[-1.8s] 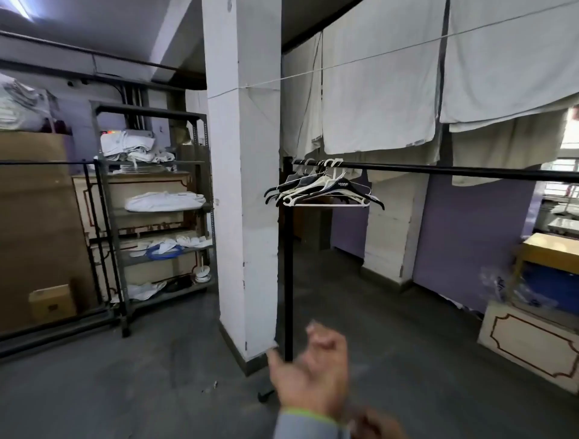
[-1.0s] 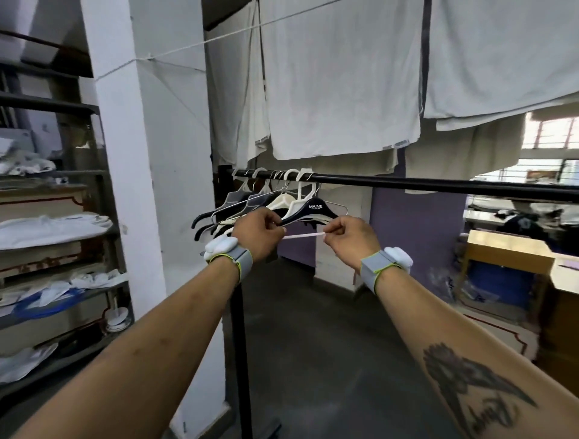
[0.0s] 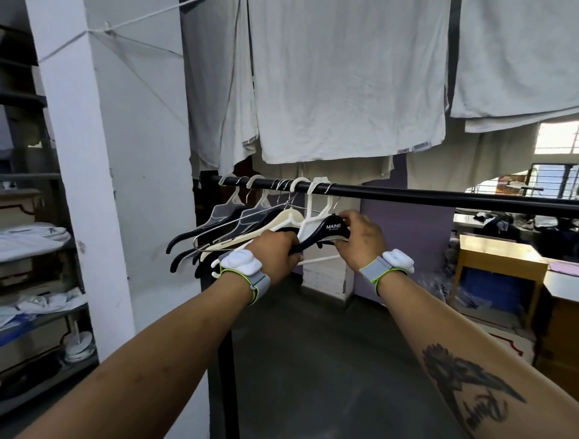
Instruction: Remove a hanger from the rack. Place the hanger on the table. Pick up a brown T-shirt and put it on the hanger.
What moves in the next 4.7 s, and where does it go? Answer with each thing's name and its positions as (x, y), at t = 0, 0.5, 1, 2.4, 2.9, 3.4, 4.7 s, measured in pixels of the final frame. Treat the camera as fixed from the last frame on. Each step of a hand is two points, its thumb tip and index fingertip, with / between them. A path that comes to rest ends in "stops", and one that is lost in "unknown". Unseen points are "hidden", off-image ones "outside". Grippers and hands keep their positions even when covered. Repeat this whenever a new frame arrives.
black MAINE hanger: (333, 228) (350, 215) (343, 285) hidden hidden hidden hidden
left hand: (300, 254)/(295, 246) (320, 235)/(312, 225) (311, 313)/(307, 300) unknown
right hand: (337, 244)/(340, 218) (349, 226)/(357, 215) (339, 296)/(345, 291) unknown

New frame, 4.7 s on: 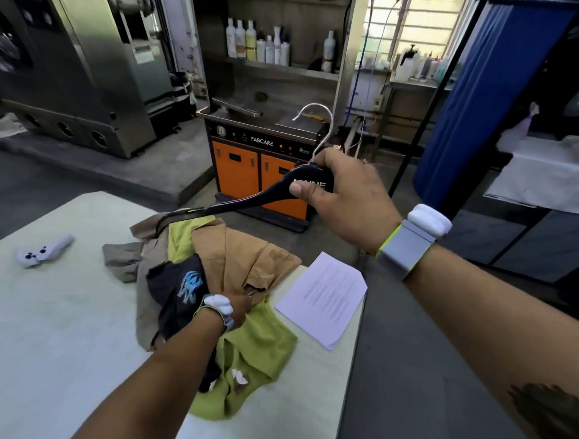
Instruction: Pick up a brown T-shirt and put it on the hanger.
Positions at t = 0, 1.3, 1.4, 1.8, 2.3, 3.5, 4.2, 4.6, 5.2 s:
black MAINE hanger: (309, 180) (308, 190) (313, 184) (283, 199) (245, 60) (256, 162) (224, 190) (164, 175) (94, 167)
brown T-shirt: hidden (257, 241) (258, 237) (242, 228) (220, 187) (170, 286) (192, 299) (189, 303) (160, 305)
right hand: (299, 182)/(313, 172) (297, 195)/(305, 189) (296, 199)/(300, 194) (271, 210)/(282, 203) (247, 77)/(245, 66) (246, 186)/(240, 182) (214, 207)/(216, 222) (160, 196)/(164, 207) (146, 183)/(129, 227)

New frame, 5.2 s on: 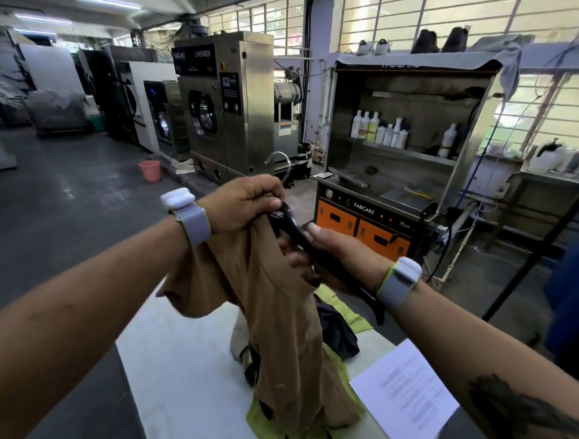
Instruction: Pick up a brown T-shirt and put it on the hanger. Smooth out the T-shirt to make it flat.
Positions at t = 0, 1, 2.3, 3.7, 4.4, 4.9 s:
black MAINE hanger: (282, 217) (244, 212) (245, 98) (314, 72) (288, 66) (292, 57)
brown T-shirt: (276, 317) (271, 305) (267, 247) (288, 241) (273, 241) (283, 257)
left hand: (278, 201)/(279, 202) (239, 206)/(237, 207) (239, 86)/(249, 64) (215, 116)/(219, 98) (208, 71)/(215, 70) (192, 112)/(179, 115)
right hand: (310, 233)/(286, 256) (357, 274)/(357, 274) (311, 134)/(328, 141) (359, 125)/(353, 132) (324, 105)/(334, 113) (328, 107)/(333, 109)

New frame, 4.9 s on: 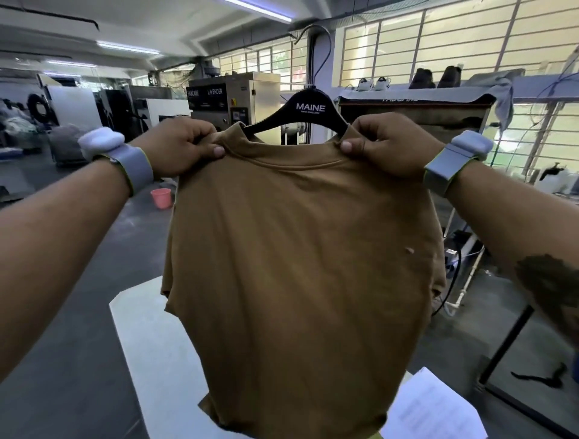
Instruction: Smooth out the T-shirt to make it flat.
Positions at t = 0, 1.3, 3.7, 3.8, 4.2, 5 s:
black MAINE hanger: (310, 107) (219, 64) hidden (376, 13) (349, 15) (333, 1)
brown T-shirt: (303, 281) (241, 256) (350, 223) (336, 223) (296, 214) (317, 222)
left hand: (222, 152)/(211, 155) (131, 119)/(128, 130) (115, 236)/(121, 232) (84, 205)/(89, 208) (50, 192)/(44, 191) (204, 168)/(209, 168)
right hand: (342, 147)/(346, 148) (401, 133)/(394, 143) unknown

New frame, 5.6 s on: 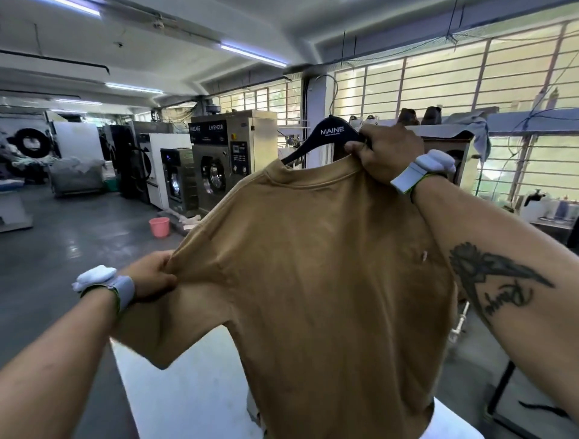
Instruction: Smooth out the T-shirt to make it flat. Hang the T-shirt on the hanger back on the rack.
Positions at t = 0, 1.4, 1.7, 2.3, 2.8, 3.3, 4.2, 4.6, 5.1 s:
black MAINE hanger: (332, 131) (111, 142) outside outside outside outside outside outside outside
brown T-shirt: (330, 299) (159, 381) outside outside outside outside outside outside outside
left hand: (171, 283)/(186, 275) outside outside outside outside outside outside outside outside
right hand: (348, 141)/(361, 136) (133, 165)/(171, 151) outside outside outside outside outside outside outside

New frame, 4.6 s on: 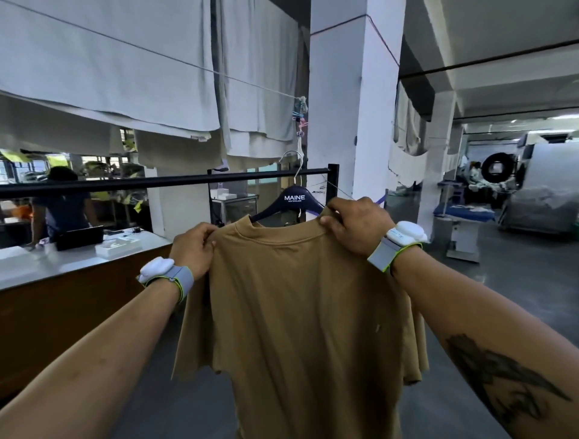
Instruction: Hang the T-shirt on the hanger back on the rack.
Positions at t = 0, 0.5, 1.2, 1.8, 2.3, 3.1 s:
black MAINE hanger: (294, 198) (316, 177) (311, 177) (303, 188) (294, 193) (298, 192)
brown T-shirt: (303, 330) (314, 275) (316, 248) (320, 238) (303, 244) (297, 249)
left hand: (212, 240)/(219, 232) (252, 206)/(251, 205) (264, 201)/(264, 200) (276, 208)/(278, 200) (261, 206)/(266, 205) (256, 216)/(260, 210)
right hand: (324, 215)/(331, 212) (336, 191)/(340, 191) (325, 186)/(328, 187) (318, 193)/(320, 193) (317, 215)/(322, 215) (327, 220)/(335, 218)

